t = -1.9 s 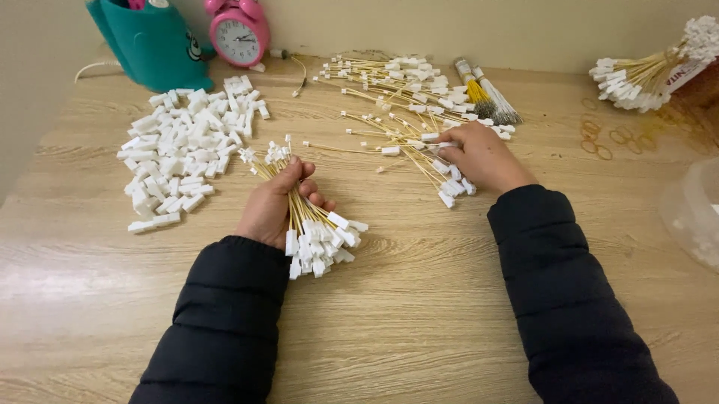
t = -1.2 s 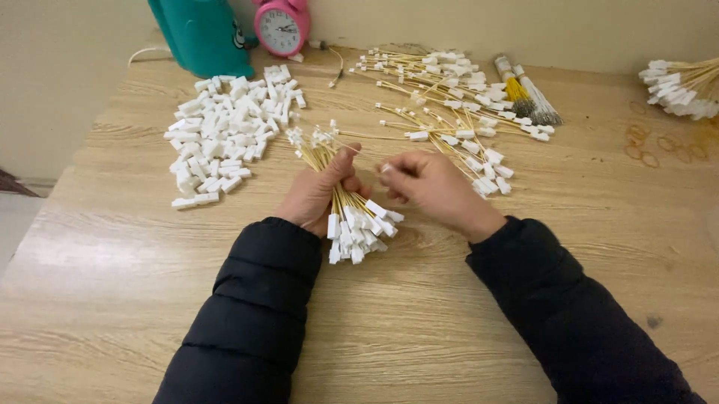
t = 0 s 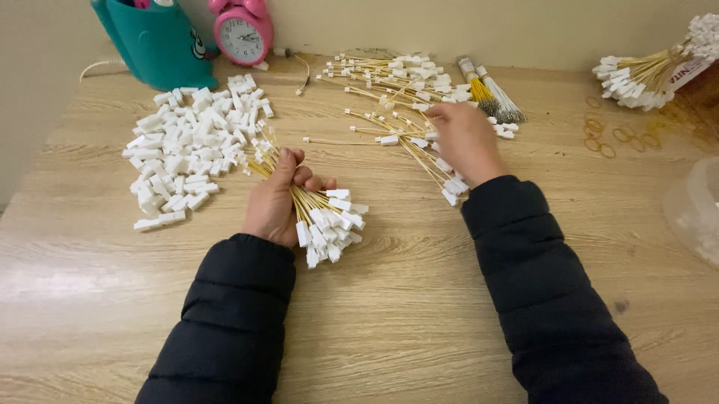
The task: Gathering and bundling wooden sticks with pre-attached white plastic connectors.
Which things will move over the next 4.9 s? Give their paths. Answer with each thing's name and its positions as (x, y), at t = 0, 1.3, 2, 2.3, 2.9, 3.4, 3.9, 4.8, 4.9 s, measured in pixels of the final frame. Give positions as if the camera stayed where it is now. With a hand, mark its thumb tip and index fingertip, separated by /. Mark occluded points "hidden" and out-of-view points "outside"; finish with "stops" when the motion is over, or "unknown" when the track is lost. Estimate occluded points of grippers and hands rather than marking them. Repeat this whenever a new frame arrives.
yellow stick with white connectors: hidden hidden (397, 134) (393, 136) (337, 137) (340, 175) hidden hidden hidden
left hand: (283, 148)/(302, 155) (281, 150)/(305, 158) (283, 149)/(304, 156) (292, 149)/(308, 155) (309, 154)/(318, 152) (304, 152)/(320, 157) (297, 150)/(314, 155) stops
right hand: (437, 122)/(425, 115) (456, 134)/(457, 132) (442, 125)/(443, 119) (432, 143)/(427, 131) (383, 162)/(375, 147) (382, 196)/(372, 186) (409, 159)/(415, 150) (512, 142)/(516, 136) (508, 147)/(513, 140)

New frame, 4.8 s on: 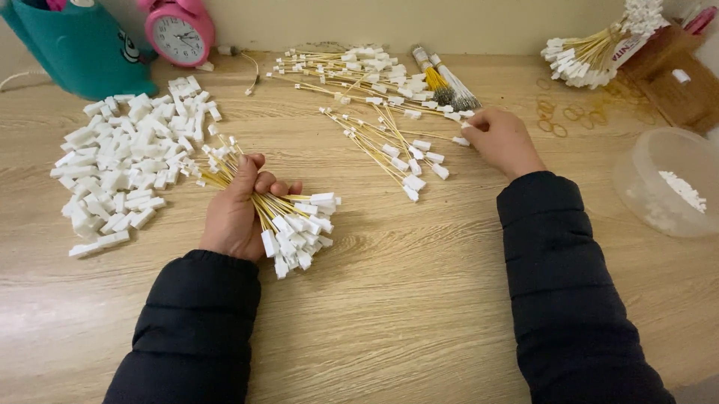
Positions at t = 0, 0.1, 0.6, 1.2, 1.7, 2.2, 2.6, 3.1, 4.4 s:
yellow stick with white connectors: hidden hidden hidden (377, 130) (313, 137) (296, 181) hidden hidden hidden
left hand: (242, 155)/(262, 158) (242, 156)/(261, 158) (242, 155)/(262, 158) (244, 155)/(263, 158) (271, 160)/(284, 156) (261, 154)/(278, 152) (227, 155)/(255, 166) (239, 155)/(259, 160) (252, 154)/(265, 163)
right hand: (466, 129)/(470, 122) (462, 134)/(467, 127) (418, 146)/(422, 138) (408, 153)/(413, 144) (357, 161)/(356, 155) (327, 208)/(331, 194) (412, 130)/(412, 122) (424, 128)/(418, 122) (393, 52)/(390, 46)

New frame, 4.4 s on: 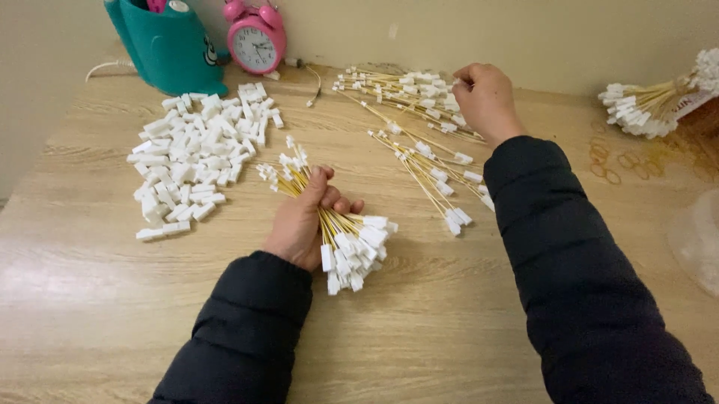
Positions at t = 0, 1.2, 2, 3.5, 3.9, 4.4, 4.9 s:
bundle of yellow sticks with white connectors: (331, 222) (337, 212) stops
left hand: (319, 166)/(328, 176) (327, 158)/(342, 164) (326, 161)/(342, 169) (337, 163)/(344, 154) (322, 163)/(339, 167) (327, 163)/(339, 161) (329, 164)/(338, 162)
right hand: (457, 83)/(455, 77) (421, 92)/(420, 89) (396, 187)/(384, 192) (397, 184)/(397, 181) (397, 132)/(396, 138) (405, 113)/(409, 118) (483, 137)/(476, 129)

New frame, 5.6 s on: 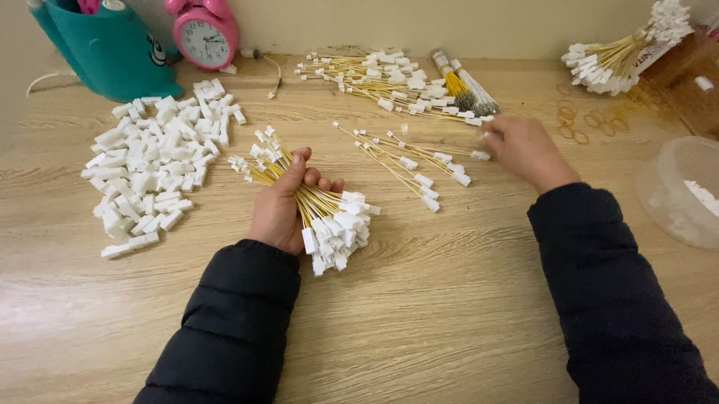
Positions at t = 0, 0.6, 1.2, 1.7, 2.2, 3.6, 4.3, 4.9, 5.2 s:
yellow stick with white connectors: (438, 147) (435, 151) (350, 173) hidden hidden hidden hidden hidden hidden
yellow stick with white connectors: hidden hidden hidden (414, 150) (413, 149) (343, 180) hidden hidden hidden
yellow stick with white connectors: hidden hidden hidden hidden hidden hidden (420, 160) (354, 155) (350, 181)
left hand: (297, 155)/(308, 153) (296, 156)/(306, 152) (318, 157)/(324, 144) (284, 146)/(310, 158) (290, 149)/(311, 155) (309, 154)/(323, 152) (290, 152)/(309, 162) (311, 157)/(322, 147) (313, 157)/(327, 156)
right hand: (483, 137)/(483, 131) (470, 171)/(468, 154) (376, 200)/(366, 189) (444, 168)/(437, 141) (444, 151)/(445, 148) (372, 195)/(369, 186) (451, 185)/(453, 169) (395, 196)/(397, 179) (384, 206)/(386, 191)

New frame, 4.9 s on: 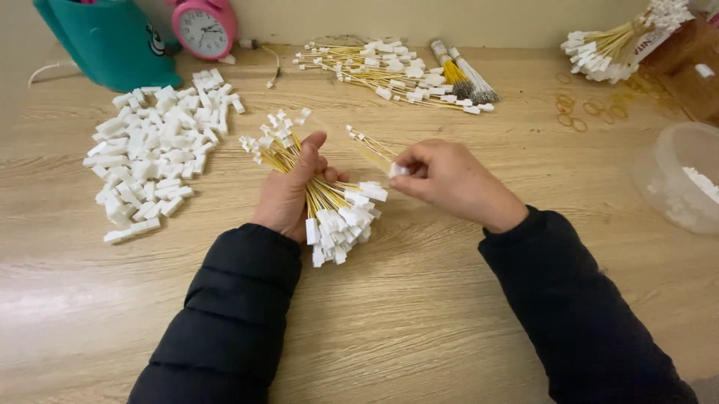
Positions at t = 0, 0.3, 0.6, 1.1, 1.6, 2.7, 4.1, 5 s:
loose pile of yellow sticks with white connectors: (384, 72) (384, 72) (384, 72) (384, 72) (384, 72) (384, 72) (366, 98) (361, 117)
yellow stick with white connectors: (353, 144) (349, 170) hidden hidden hidden hidden hidden hidden
small bunch of yellow sticks with white connectors: (375, 149) (375, 149) (375, 149) (395, 157) (389, 156) (326, 180) hidden hidden
left hand: (311, 146)/(322, 136) (312, 146)/(327, 146) (289, 140)/(308, 153) (291, 139)/(309, 148) (292, 141)/(310, 147) (317, 146)/(335, 159) (303, 141)/(322, 148) (299, 143)/(322, 147)
right hand: (394, 184)/(396, 167) (383, 194)/(385, 179) (422, 158)/(420, 151) (416, 180)/(412, 160) (418, 182)/(414, 160) (380, 208)/(364, 175) (347, 101)/(364, 85) (508, 174)/(508, 167)

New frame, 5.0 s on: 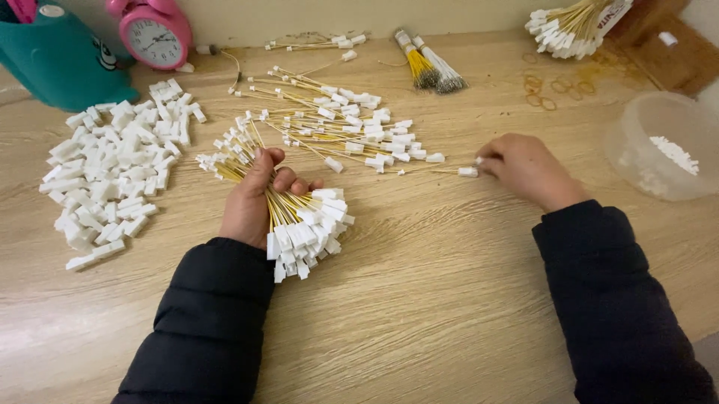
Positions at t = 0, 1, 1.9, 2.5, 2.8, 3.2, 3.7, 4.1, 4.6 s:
yellow stick with white connectors: (440, 164) (310, 177) hidden hidden hidden hidden hidden hidden hidden
yellow stick with white connectors: hidden hidden hidden hidden (332, 131) (300, 123) (303, 172) hidden hidden
left hand: (258, 150)/(283, 152) (279, 158)/(292, 142) (267, 150)/(280, 177) (268, 152)/(287, 155) (270, 152)/(289, 155) (275, 153)/(289, 137) (267, 147)/(295, 152) (254, 148)/(277, 166) (255, 148)/(278, 165)
right hand: (478, 162)/(478, 155) (344, 193)/(339, 186) (343, 134)/(342, 126) (368, 136)/(363, 128) (371, 139)/(366, 129) (343, 139)/(335, 133) (341, 188)/(332, 181) (387, 133)/(386, 126) (371, 135)/(378, 131)

